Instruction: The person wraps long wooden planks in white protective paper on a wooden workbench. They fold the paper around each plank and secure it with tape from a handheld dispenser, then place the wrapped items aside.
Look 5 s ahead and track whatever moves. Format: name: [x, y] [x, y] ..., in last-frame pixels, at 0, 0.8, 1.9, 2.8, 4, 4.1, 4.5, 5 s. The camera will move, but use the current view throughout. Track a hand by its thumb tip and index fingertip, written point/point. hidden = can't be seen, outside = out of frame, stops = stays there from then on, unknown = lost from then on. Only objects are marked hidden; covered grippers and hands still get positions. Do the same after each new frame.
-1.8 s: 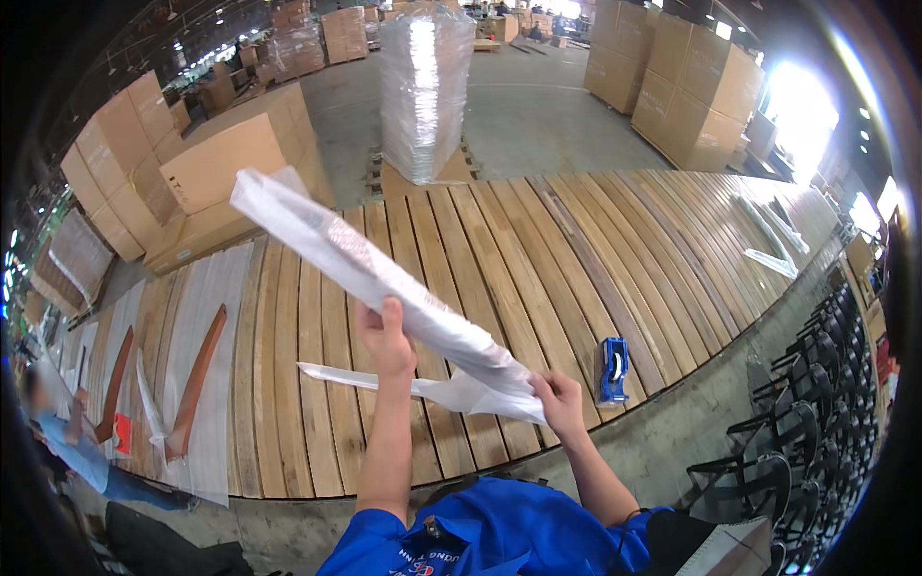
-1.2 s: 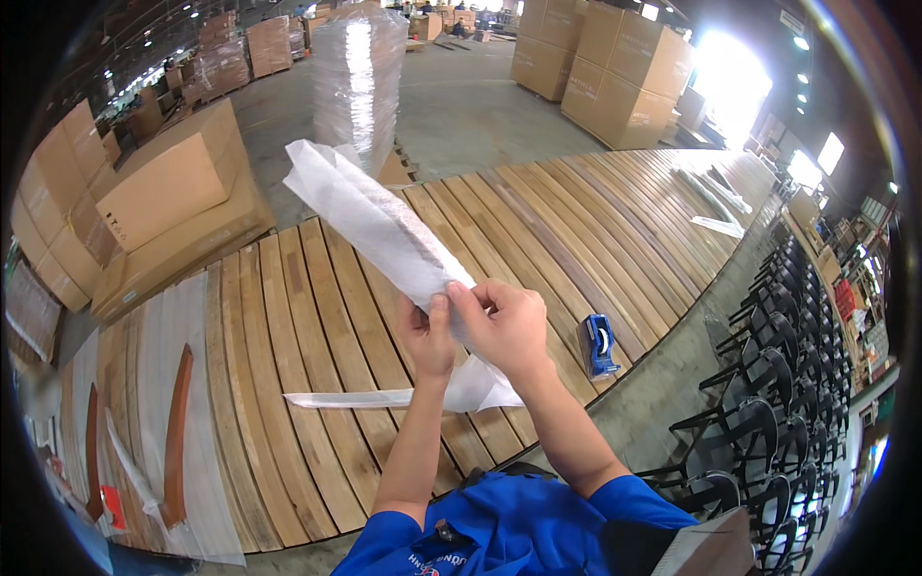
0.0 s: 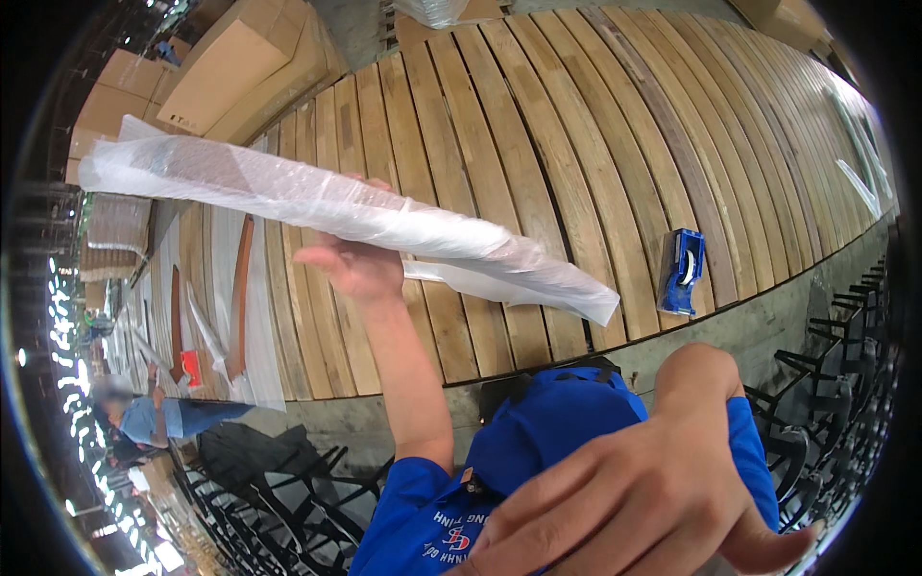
white-wrapped V-shaped wooden piece: [432, 238] [516, 181] [556, 211] [548, 248] [569, 259] [568, 261] [571, 269] [571, 262]
left hand: [291, 263]/[327, 176] [520, 222]/[521, 211] [556, 244]/[546, 240] [534, 277]/[535, 270] [550, 286]/[546, 277] [550, 290]/[542, 277] [559, 289]/[541, 276] [559, 286]/[542, 272]
right hand: [742, 557]/outside [533, 252]/[548, 205] [568, 175]/[579, 183] [556, 285]/[557, 273] [711, 275]/[716, 279] [700, 276]/[699, 285] [702, 279]/[698, 289] [700, 269]/[696, 280]

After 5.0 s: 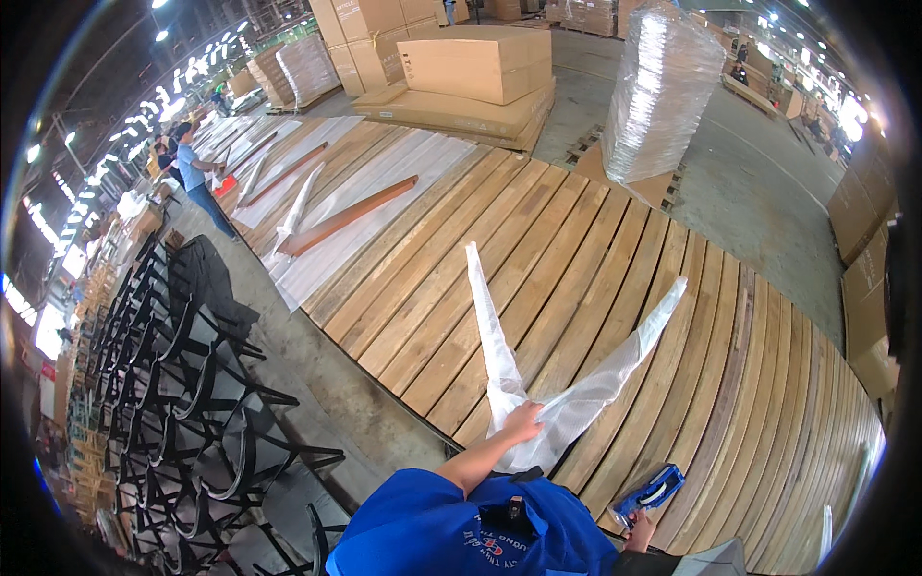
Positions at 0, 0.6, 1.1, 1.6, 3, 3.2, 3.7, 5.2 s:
white-wrapped V-shaped wooden piece: [569, 413] [563, 416] [575, 414] [587, 399] [588, 417] stops
blue tape dispenser: [650, 494] [650, 494] [650, 494] [650, 494] [664, 500] [644, 505] [542, 488] [390, 285]
left hand: [543, 424]/[542, 405] [533, 418]/[535, 404] [539, 434]/[545, 412] [538, 441]/[557, 418] [390, 453]/[391, 448] [391, 471]/[391, 472] [361, 418]/[363, 416] [319, 222]/[307, 221]
right hand: [644, 507]/[634, 512] [619, 522]/[617, 523] [584, 458]/[586, 469] [549, 407]/[562, 401] [657, 493]/[681, 498] [645, 498]/[670, 497] [524, 492]/[556, 492] [337, 235]/[354, 248]

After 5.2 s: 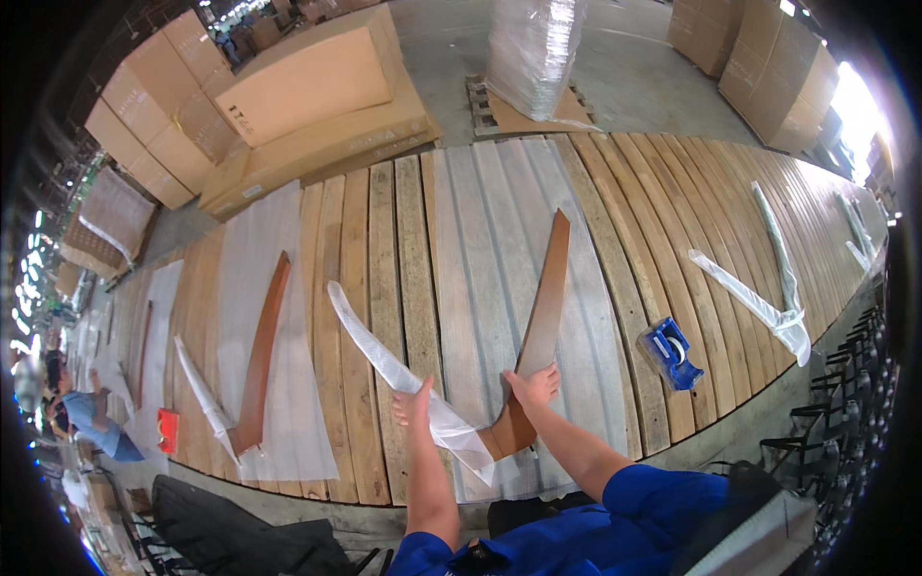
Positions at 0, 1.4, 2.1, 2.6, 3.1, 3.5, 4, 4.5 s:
brown V-shaped wooden piece: [527, 386] [508, 308] [508, 308] [508, 308] [508, 308] [508, 308] [508, 308] [483, 314]
white foam wrapping sheet: [511, 302] [531, 322] [529, 323] [525, 304] [520, 298] [533, 281] [497, 268] [465, 286]
left hand: [428, 385]/[390, 399] [475, 466]/[454, 463] [469, 465]/[444, 460] [437, 408]/[450, 401] [540, 400]/[534, 371] [522, 341]/[520, 326] [484, 403]/[484, 386] [525, 346]/[511, 318]
right hand: [510, 375]/[557, 366] [596, 427]/[621, 414] [575, 434]/[575, 435] [524, 301]/[518, 307] [562, 345]/[579, 341] [572, 326]/[577, 328] [498, 377]/[490, 364] [485, 397]/[480, 384]

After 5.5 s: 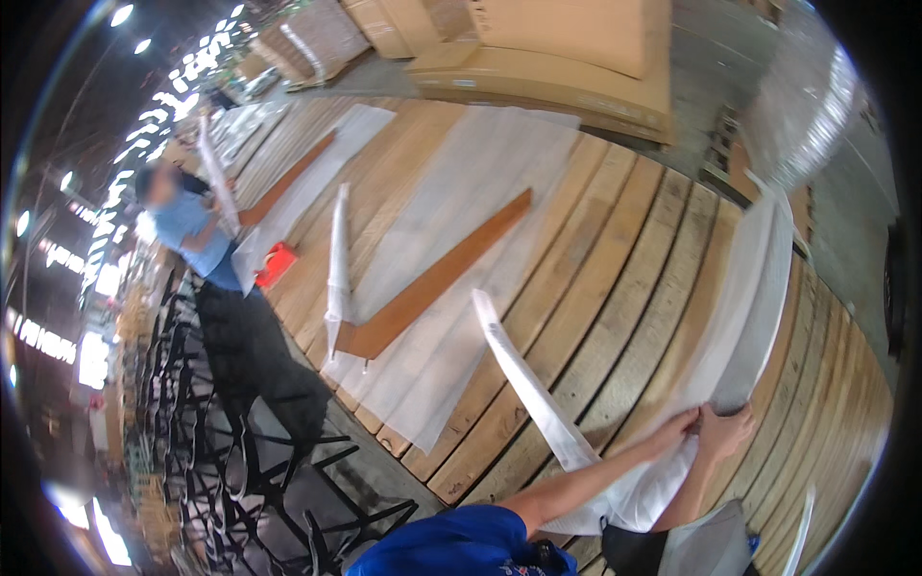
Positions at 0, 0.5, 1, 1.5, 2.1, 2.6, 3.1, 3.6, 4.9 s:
brown V-shaped wooden piece: [699, 425] [681, 464] [553, 480] [613, 524] [644, 511] [643, 488] [583, 525] [591, 555] [597, 547]
white foam wrapping sheet: [728, 353] [722, 318] [553, 370] outside [638, 411] [640, 259] [530, 324] [649, 454] [577, 541]
left hand: [696, 419]/[703, 412] [663, 472]/[680, 425] [546, 490]/[575, 431] [625, 520]/[630, 423] [628, 493]/[660, 439] [605, 455]/[655, 444] [553, 497]/[592, 486] [559, 538]/[605, 491] [451, 546]/[509, 449]
right hand: [710, 407]/[747, 404] [717, 501]/[737, 487] [787, 178]/[738, 158] unknown

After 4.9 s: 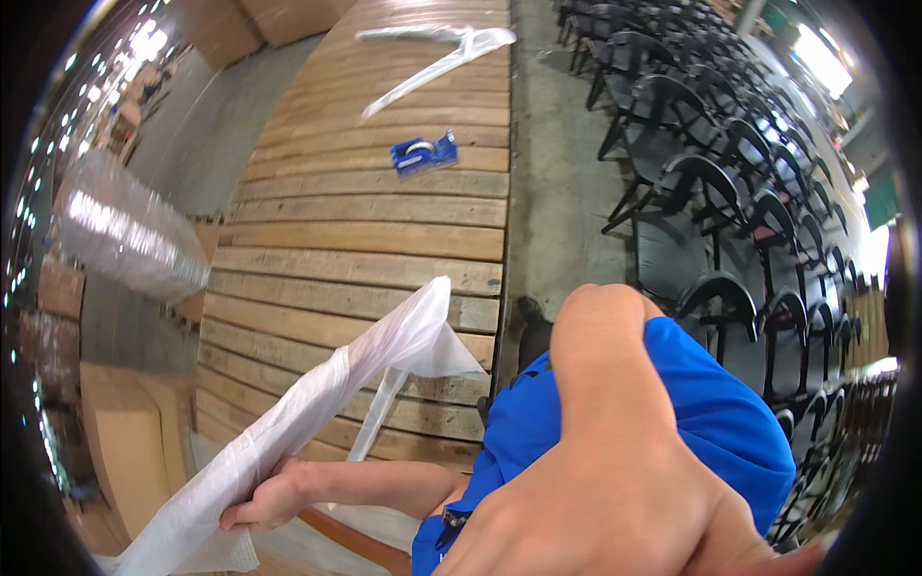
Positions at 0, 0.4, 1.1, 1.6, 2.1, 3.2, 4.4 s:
blue tape dispenser: [424, 154] [424, 154] [398, 184] [431, 199] stops
brown V-shaped wooden piece: [324, 392] [365, 394] [372, 366] [320, 408] [312, 427] [213, 450] [316, 339]
white foam wrapping sheet: [274, 439] [343, 433] [372, 366] [283, 475] [269, 500] [159, 471] [237, 367]
left hand: [216, 525]/[203, 509] [238, 572]/[221, 557] [210, 527]/[203, 519] [256, 564]/[234, 534] [262, 556]/[239, 524] [208, 483]/[191, 446] [325, 360]/[318, 354]
right hand: [751, 575]/outside [436, 128]/[416, 143] [410, 206]/[414, 188] [453, 208]/[462, 209] [472, 210]/[481, 211] [245, 470]/[246, 465] [359, 325]/[350, 299]

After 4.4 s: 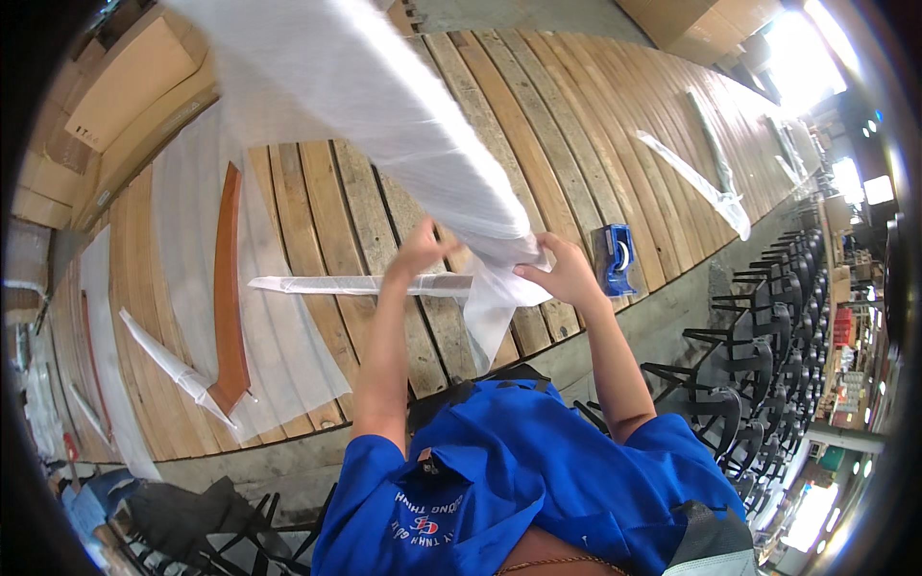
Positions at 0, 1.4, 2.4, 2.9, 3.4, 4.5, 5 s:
brown V-shaped wooden piece: [483, 223] [499, 261] [502, 262] [501, 258] [508, 254] [491, 259] [496, 268]
white foam wrapping sheet: [403, 137] [500, 249] [502, 238] [500, 237] [507, 232] [491, 230] [493, 243]
left hand: [459, 240]/[453, 223] [464, 299]/[457, 294] [471, 291]/[463, 293] [475, 292]/[469, 294] [490, 301]/[484, 300] [484, 312]/[478, 306] [491, 318]/[482, 303]
right hand: [524, 271]/[540, 247] [500, 311]/[500, 285] [485, 321]/[487, 298] [485, 317]/[480, 304] [492, 311]/[495, 288] [614, 290]/[615, 291] [624, 309]/[620, 317]

